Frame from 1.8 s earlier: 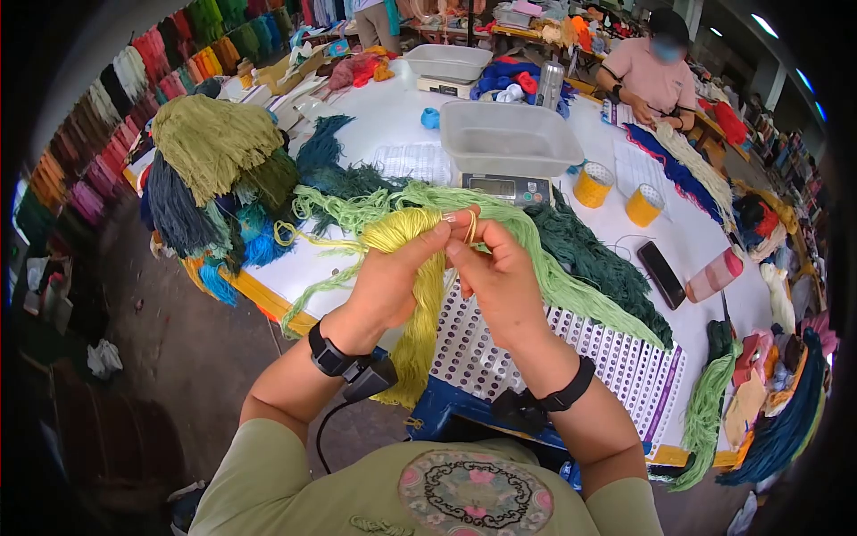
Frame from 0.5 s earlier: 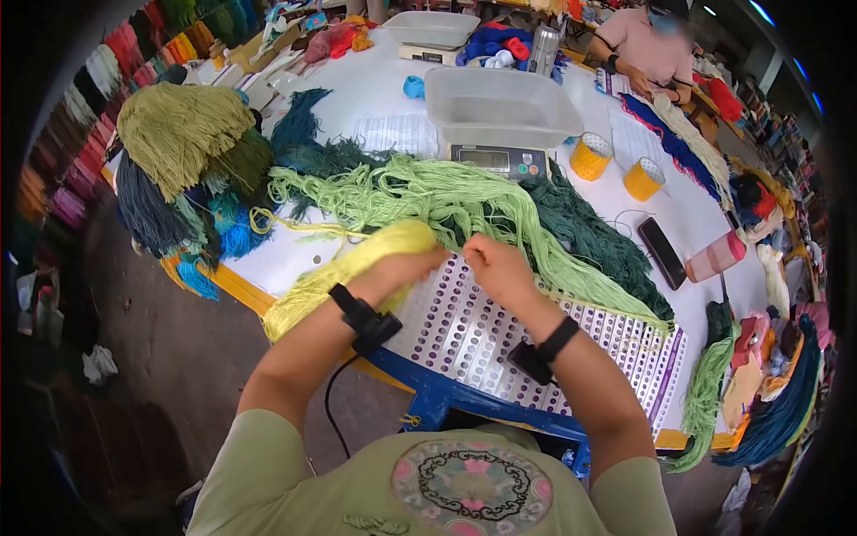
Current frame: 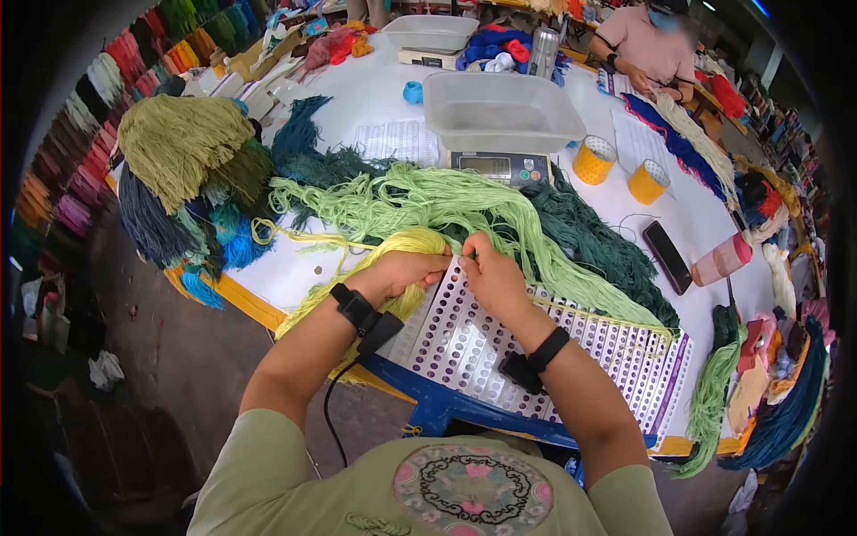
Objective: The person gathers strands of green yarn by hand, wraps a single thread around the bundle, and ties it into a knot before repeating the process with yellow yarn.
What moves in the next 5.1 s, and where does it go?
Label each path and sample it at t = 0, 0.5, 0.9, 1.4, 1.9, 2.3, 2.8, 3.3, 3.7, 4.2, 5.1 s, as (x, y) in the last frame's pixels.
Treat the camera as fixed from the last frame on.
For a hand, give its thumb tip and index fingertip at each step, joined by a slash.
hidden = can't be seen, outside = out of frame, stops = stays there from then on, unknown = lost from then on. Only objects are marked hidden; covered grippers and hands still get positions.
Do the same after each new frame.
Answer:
yellow yarn bundle: (382, 252) (398, 268) (352, 288) (332, 267) (399, 302) (415, 308) (319, 305) (367, 263) (374, 273) (400, 252) (287, 279)
left hand: (453, 260)/(453, 264) (450, 257)/(462, 259) (373, 226)/(373, 239) (331, 186)/(374, 196) (409, 216)/(464, 219) (420, 212)/(479, 220) (256, 202)/(273, 205) (402, 233)/(414, 227) (469, 271)/(459, 271) (462, 266)/(463, 272) (258, 159)/(263, 163)
right hand: (464, 261)/(470, 252) (465, 267)/(472, 257) (459, 275)/(468, 262) (443, 267)/(451, 255) (457, 253)/(448, 252) (455, 259)/(450, 262) (678, 279)/(673, 265) (579, 265)/(575, 263) (482, 266)/(484, 266) (481, 269)/(487, 263) (475, 286)/(485, 275)

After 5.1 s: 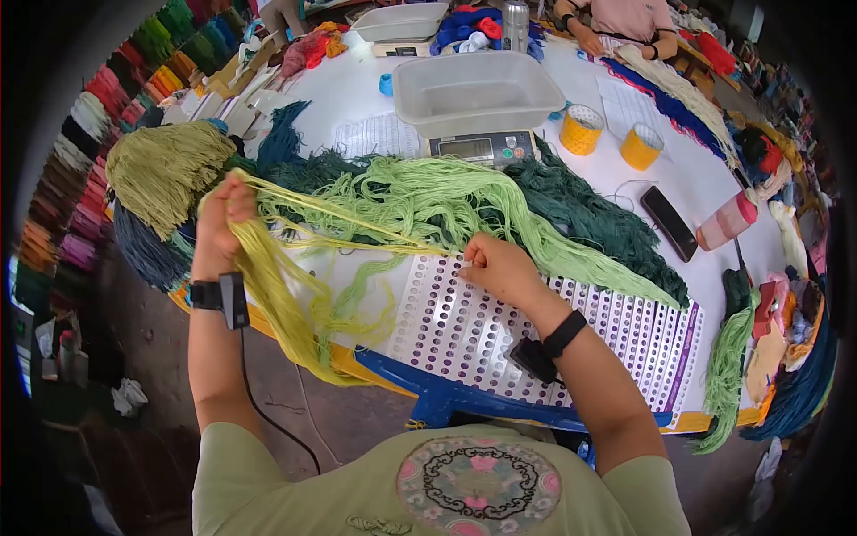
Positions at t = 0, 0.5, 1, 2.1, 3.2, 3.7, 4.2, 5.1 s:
yellow yarn bundle: (279, 288) (278, 270) (429, 303) (361, 284) (418, 285) (338, 286) (363, 282) (422, 306)
left hand: (236, 176)/(240, 180) (266, 157)/(306, 170) (448, 222)/(497, 213) (376, 211)/(393, 206) (461, 256)/(471, 253) (336, 203)/(332, 209) (329, 182)/(410, 185) (447, 219)/(485, 225)
right hand: (464, 274)/(474, 261) (561, 230)/(560, 212) (462, 253)/(458, 249) (600, 250)/(597, 239) (483, 265)/(490, 254) (479, 271)/(487, 257) (451, 253)/(453, 244) (483, 243)/(470, 244)

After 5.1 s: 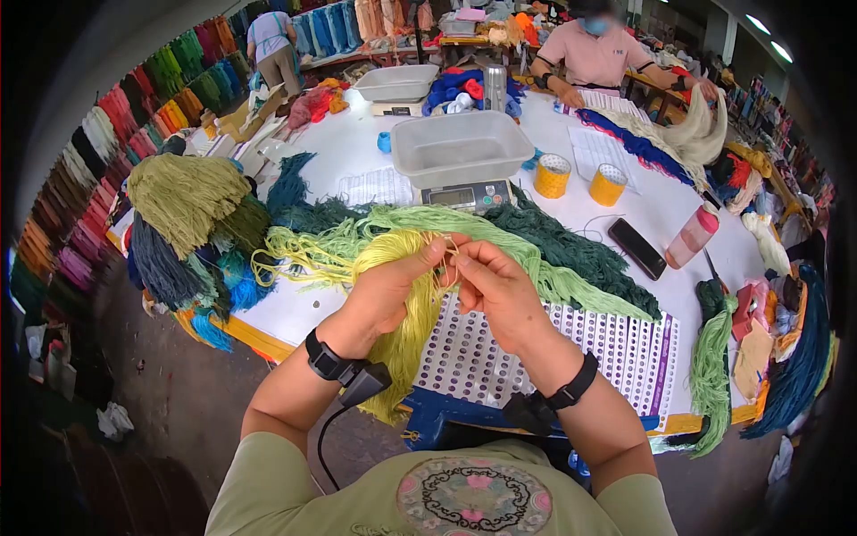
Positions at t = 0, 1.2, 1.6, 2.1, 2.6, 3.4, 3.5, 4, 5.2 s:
yellow yarn bundle: (416, 306) (360, 313) (384, 293) (415, 291) (408, 309) (417, 292) (435, 300) (437, 307) (416, 285)
left hand: (435, 237)/(464, 245) (473, 292)/(469, 297) (473, 289)/(472, 297) (457, 276)/(463, 276) (442, 278)/(443, 286) (407, 211)/(457, 224) (447, 233)/(483, 239) (448, 236)/(485, 244) (436, 280)/(449, 272)
right hand: (462, 255)/(453, 258) (487, 288)/(488, 290) (484, 288)/(489, 286) (487, 293)/(491, 293) (480, 305)/(488, 290) (461, 263)/(458, 259) (463, 267)/(458, 263) (461, 273)/(458, 274) (554, 280)/(553, 276)

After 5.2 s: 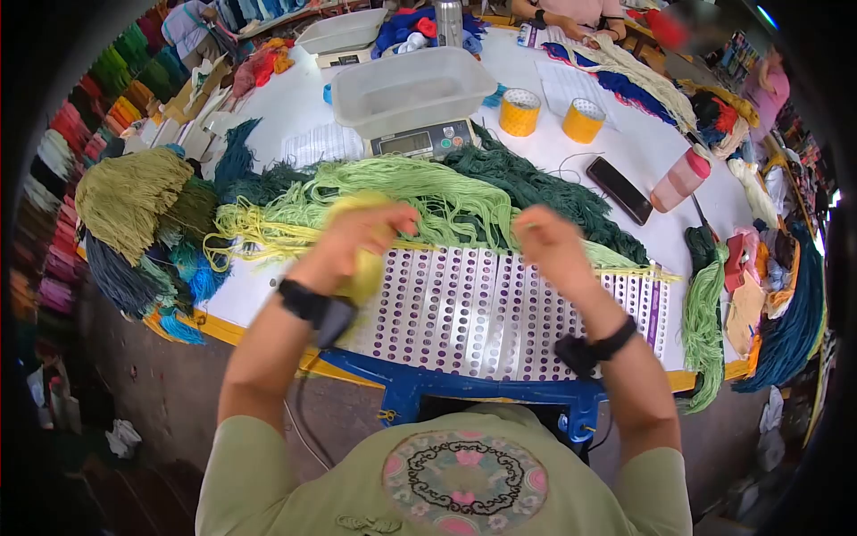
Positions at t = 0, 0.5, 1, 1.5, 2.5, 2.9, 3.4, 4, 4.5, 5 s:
yellow yarn bundle: (364, 255) (370, 249) (391, 259) (370, 290) (370, 243) (295, 269) (410, 282) (412, 321) (392, 337) (239, 290)
left hand: (387, 246)/(401, 234) (451, 247)/(450, 256) (432, 238)/(439, 242) (385, 225)/(387, 235) (423, 243)/(422, 241) (318, 165)/(327, 181) (414, 206)/(462, 201) (417, 249)/(474, 237) (420, 282)/(454, 255) (104, 184)/(111, 171)
right hand: (528, 232)/(527, 228) (469, 247)/(472, 243) (471, 251)/(475, 246) (461, 265)/(468, 251) (460, 266)/(466, 252) (461, 266)/(467, 254) (451, 243)/(445, 238) (477, 261)/(463, 265) (481, 296)/(468, 302) (754, 246)/(751, 248)

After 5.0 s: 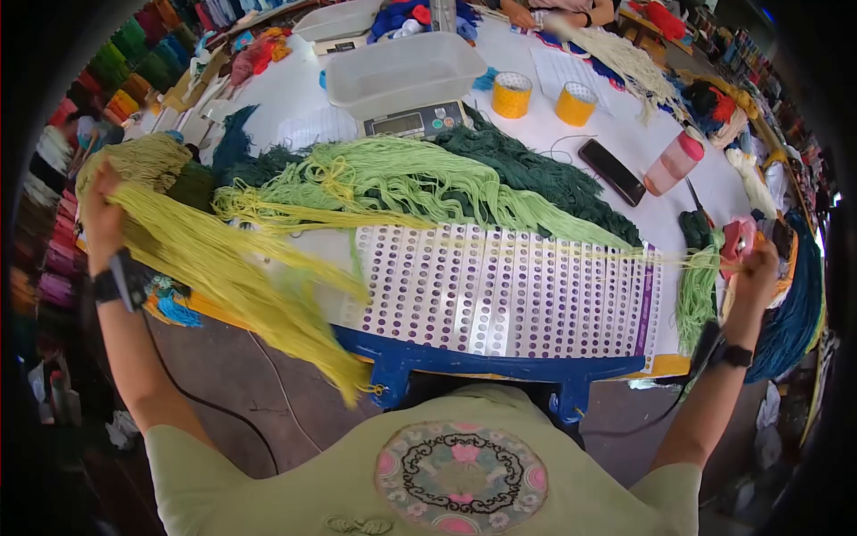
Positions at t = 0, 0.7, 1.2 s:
yellow yarn bundle: (234, 268) (313, 225) (331, 235)
left hand: (105, 167)/(112, 155) (420, 196)/(433, 204) (458, 231)/(452, 235)
right hand: (749, 228)/(745, 230) (517, 196)/(515, 199) (474, 225)/(476, 224)

